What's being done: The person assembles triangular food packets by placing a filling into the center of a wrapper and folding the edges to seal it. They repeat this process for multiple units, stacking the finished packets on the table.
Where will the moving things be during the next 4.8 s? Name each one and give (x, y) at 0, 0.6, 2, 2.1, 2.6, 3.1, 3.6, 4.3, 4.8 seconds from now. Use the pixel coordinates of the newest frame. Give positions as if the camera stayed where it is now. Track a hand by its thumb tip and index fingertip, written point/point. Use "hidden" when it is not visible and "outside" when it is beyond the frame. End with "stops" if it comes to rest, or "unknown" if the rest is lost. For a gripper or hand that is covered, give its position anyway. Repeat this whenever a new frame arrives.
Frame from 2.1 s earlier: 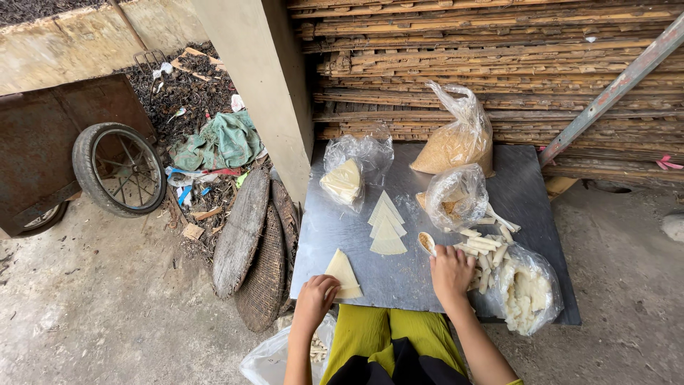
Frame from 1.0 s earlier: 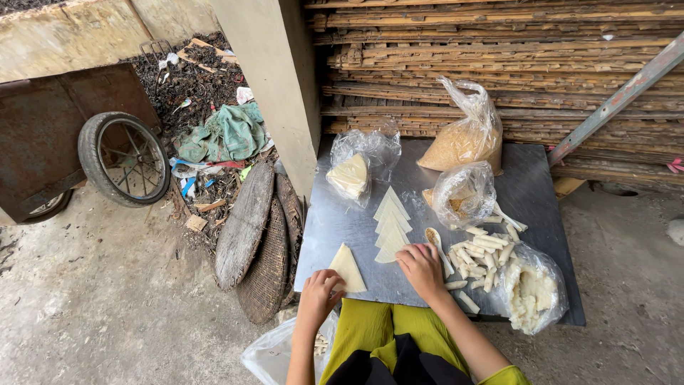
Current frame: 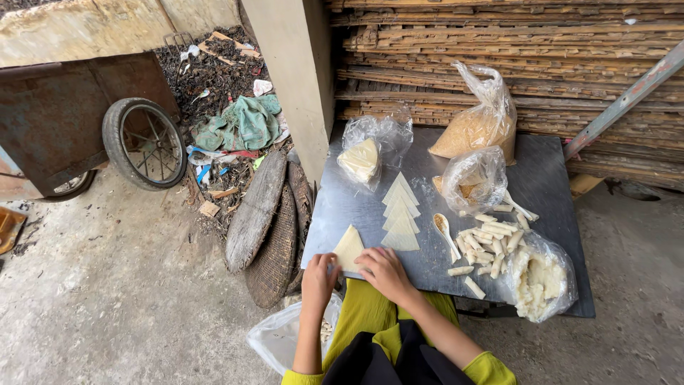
thin triangular wrapper: (349, 249) (349, 249) (347, 253) (367, 251) (396, 241) (402, 245) stops
thin triangular wrapper: hidden hidden hidden (349, 255) (349, 255) (349, 255) (375, 260) (398, 265) (406, 276)
left hand: (340, 268)/(335, 257) (334, 267)/(330, 264) (341, 270)/(338, 269) (339, 270)/(338, 268) (342, 279)/(342, 265) (346, 276)/(344, 273) (351, 279)/(349, 268) (372, 287)/(370, 277) (380, 295)/(381, 287)
right hand: (361, 273)/(359, 264) (360, 276)/(358, 267) (356, 265)/(356, 262) (372, 248)/(369, 247) (391, 254)/(393, 251) (379, 277)/(381, 256) (380, 249)/(381, 245) (392, 279)/(393, 271) (469, 278)/(467, 263)

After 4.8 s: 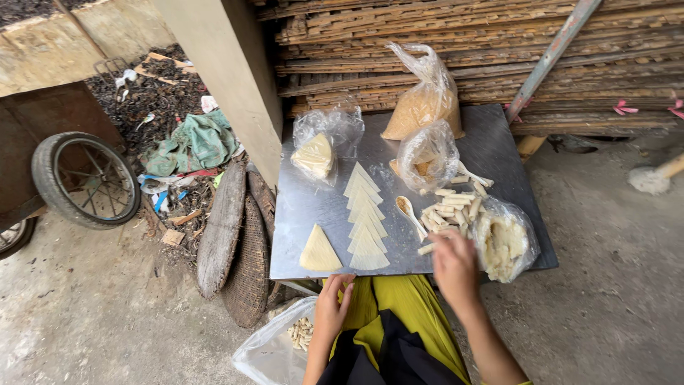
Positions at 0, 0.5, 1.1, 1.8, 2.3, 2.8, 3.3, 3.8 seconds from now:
left hand: (352, 286)/(352, 278) (372, 294)/(372, 284) (367, 298)/(368, 288) (376, 258)/(352, 233) stops
right hand: (435, 252)/(430, 238) (507, 253)/(484, 230) (497, 247)/(494, 250) (391, 251)/(366, 243) (394, 247)/(363, 236) (388, 217)/(375, 190) (390, 218)/(371, 202) (389, 206)/(368, 186)

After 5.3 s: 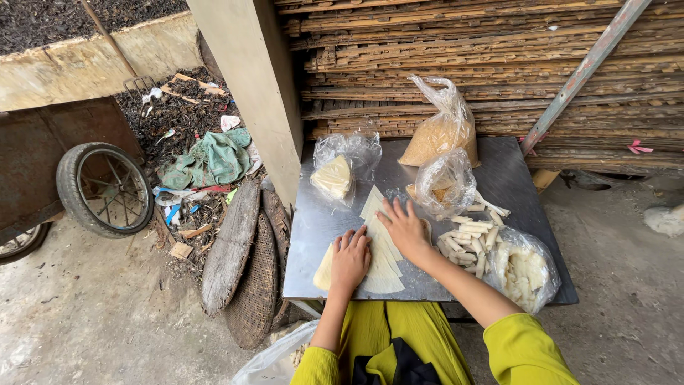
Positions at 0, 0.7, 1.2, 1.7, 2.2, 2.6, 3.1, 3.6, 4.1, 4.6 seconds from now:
left hand: (367, 248)/(367, 240) (366, 247)/(366, 239) (367, 247)/(366, 239) (367, 245)/(366, 237) (366, 245)/(365, 237) (366, 245)/(365, 236) (366, 244)/(366, 236) (365, 244)/(365, 235) (363, 243)/(365, 232) (348, 293)/(352, 289)
right hand: (394, 229)/(377, 209) (393, 213)/(387, 193) (397, 212)/(391, 200) (401, 228)/(376, 210) (407, 228)/(376, 213) (397, 200)/(378, 181) (392, 192)/(377, 175) (395, 199)/(370, 186) (416, 214)/(407, 200) (428, 245)/(442, 237)

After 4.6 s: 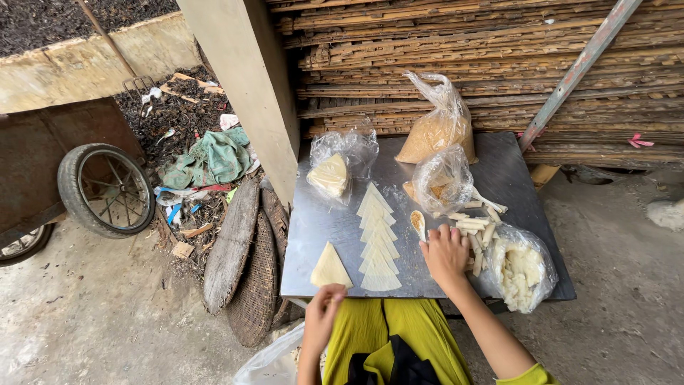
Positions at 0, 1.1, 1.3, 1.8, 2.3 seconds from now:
white plastic spoon: (419, 226) (428, 194) (436, 192) (436, 224) (392, 274)
left hand: (340, 293)/(344, 289) (368, 296)/(362, 283) (368, 295)/(365, 283) (370, 291)/(370, 279) (371, 291)/(370, 286)
right hand: (421, 244)/(434, 236) (429, 188)/(426, 187) (445, 187)/(440, 188) (456, 229)/(449, 229) (404, 272)/(403, 268)

